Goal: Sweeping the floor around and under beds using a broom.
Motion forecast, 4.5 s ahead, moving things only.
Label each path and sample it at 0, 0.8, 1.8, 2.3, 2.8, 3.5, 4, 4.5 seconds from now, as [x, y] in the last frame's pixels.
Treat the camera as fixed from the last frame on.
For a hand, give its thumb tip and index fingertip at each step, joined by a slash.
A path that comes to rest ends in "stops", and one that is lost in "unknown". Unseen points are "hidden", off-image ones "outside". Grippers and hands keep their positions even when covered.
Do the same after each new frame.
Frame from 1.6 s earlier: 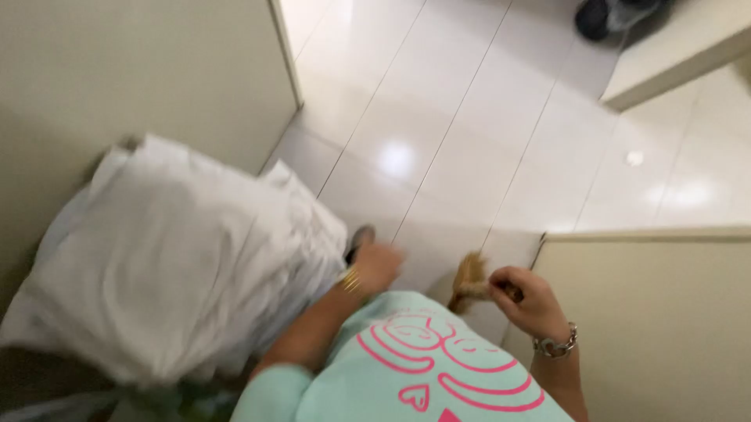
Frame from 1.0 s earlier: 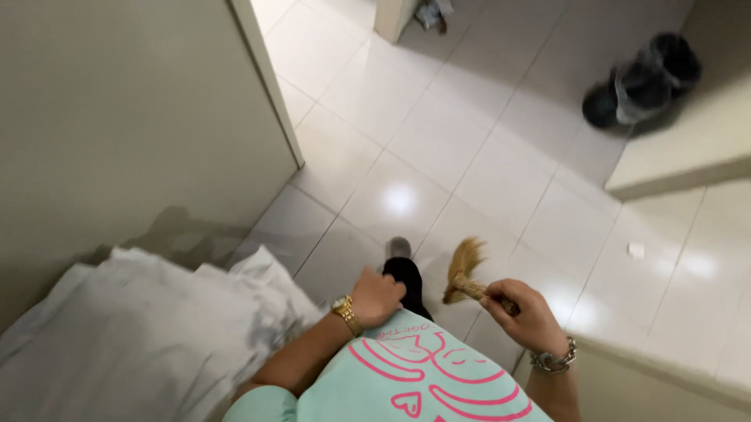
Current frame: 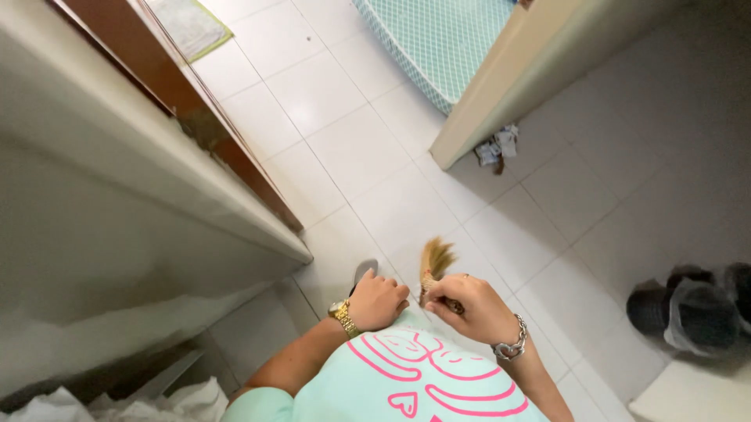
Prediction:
straw broom: [432, 285] [437, 72] outside outside outside outside outside outside
left hand: [406, 304]/[400, 300] [443, 97]/[446, 96] outside outside outside outside outside outside
right hand: [428, 308]/[431, 300] [450, 76]/[453, 65] outside outside outside outside outside outside

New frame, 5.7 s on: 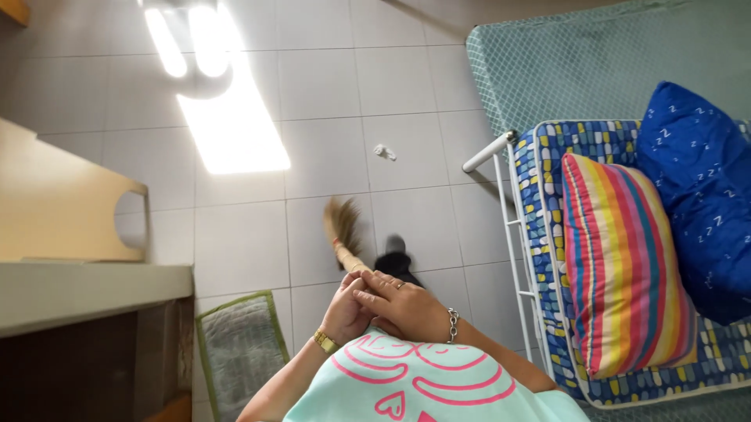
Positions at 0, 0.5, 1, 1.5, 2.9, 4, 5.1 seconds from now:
straw broom: [345, 253] [365, 134] [382, 15] outside outside outside outside
left hand: [362, 277]/[365, 272] [376, 132]/[385, 132] [367, 52]/[369, 56] outside outside outside outside
right hand: [372, 318]/[357, 291] [398, 145]/[392, 138] [404, 53]/[396, 41] outside outside outside outside

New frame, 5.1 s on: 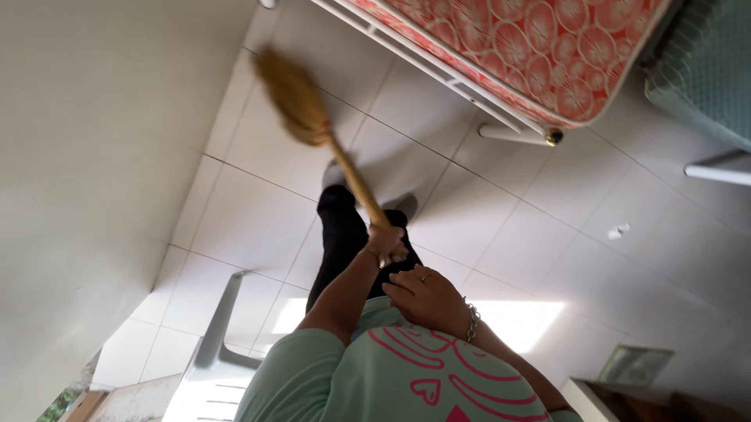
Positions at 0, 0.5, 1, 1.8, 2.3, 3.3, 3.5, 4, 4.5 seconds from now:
straw broom: [336, 150] [399, 144] [405, 139] [276, 120] [514, 255] [712, 149] [670, 117] [749, 225] [702, 114]
left hand: [390, 224]/[399, 235] [362, 223]/[360, 222] [412, 209]/[404, 210] [271, 178]/[263, 187] [490, 281]/[481, 286] [635, 188]/[623, 183] [619, 183]/[610, 177] [703, 223]/[687, 222] [656, 184]/[645, 180]
right hand: [395, 301]/[387, 287] [446, 299]/[442, 280] [455, 307]/[453, 290] [421, 310]/[425, 294] [512, 354]/[517, 343] [619, 354]/[624, 343] [656, 335]/[659, 326] [737, 298]/[742, 287] outside

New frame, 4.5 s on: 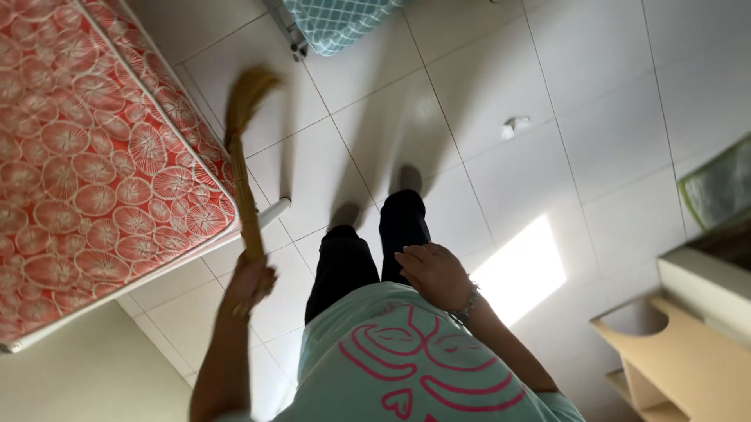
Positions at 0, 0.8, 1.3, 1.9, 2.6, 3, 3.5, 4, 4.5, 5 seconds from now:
straw broom: [238, 164] [524, 148] [250, 193] [19, 129] outside outside outside outside hidden hidden
left hand: [264, 254]/[261, 254] [431, 207]/[440, 203] [277, 207]/[286, 197] [68, 171]/[84, 154] outside outside outside outside unknown
right hand: [404, 274]/[399, 256] [476, 224]/[463, 206] [349, 229]/[332, 219] [195, 190]/[191, 181] outside outside outside outside outside unknown

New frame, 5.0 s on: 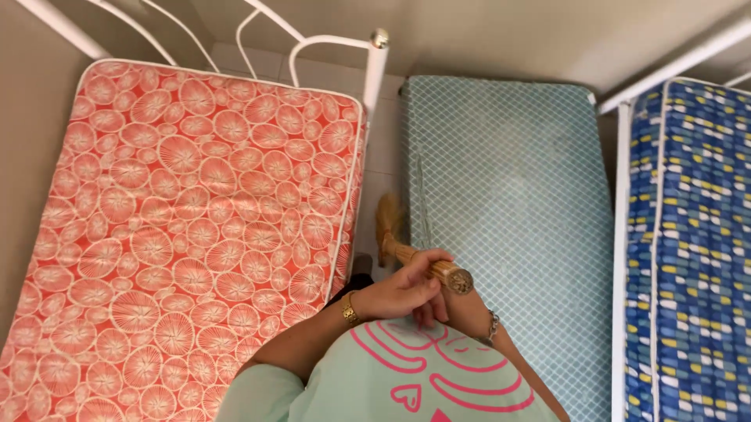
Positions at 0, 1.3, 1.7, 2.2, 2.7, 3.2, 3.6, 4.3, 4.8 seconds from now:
straw broom: [399, 250] outside outside outside [267, 34] [325, 17] outside [365, 67] [381, 92]
left hand: [438, 277]/[451, 260] outside outside outside outside outside outside outside [364, 150]/[360, 154]
right hand: [420, 292]/[414, 288] outside/[439, 26] [453, 8]/[445, 27] outside [319, 27]/[327, 32] outside outside [417, 57]/[424, 60] [385, 71]/[391, 69]

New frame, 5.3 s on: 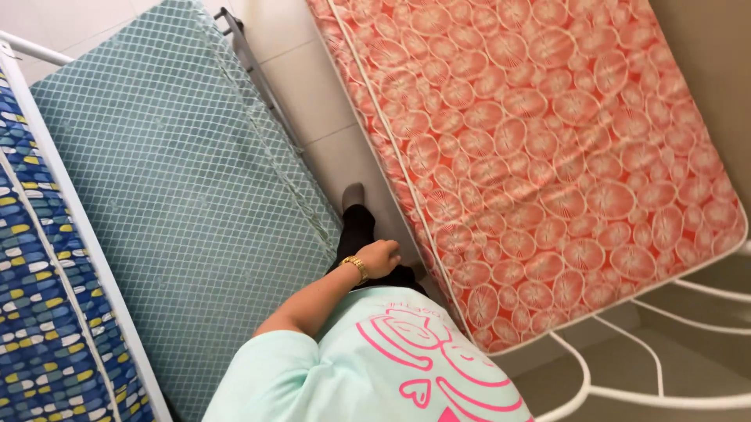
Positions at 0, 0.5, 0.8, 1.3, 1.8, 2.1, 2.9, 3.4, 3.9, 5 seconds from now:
straw broom: [434, 302] [400, 248] [333, 122] [249, 38] [322, 91] [259, 39] [278, 23] outside outside outside
left hand: [399, 258]/[397, 252] [351, 189]/[350, 186] [340, 189]/[341, 190] [324, 112]/[335, 126] [326, 110]/[334, 113] [280, 61]/[283, 65] [280, 37]/[282, 43] outside outside outside
right hand: [469, 321]/[468, 329] [426, 259]/[429, 265] [359, 161]/[361, 165] [335, 118]/[331, 112] [358, 106]/[355, 98] [390, 90]/[393, 83] [322, 39]/[320, 23] outside outside outside

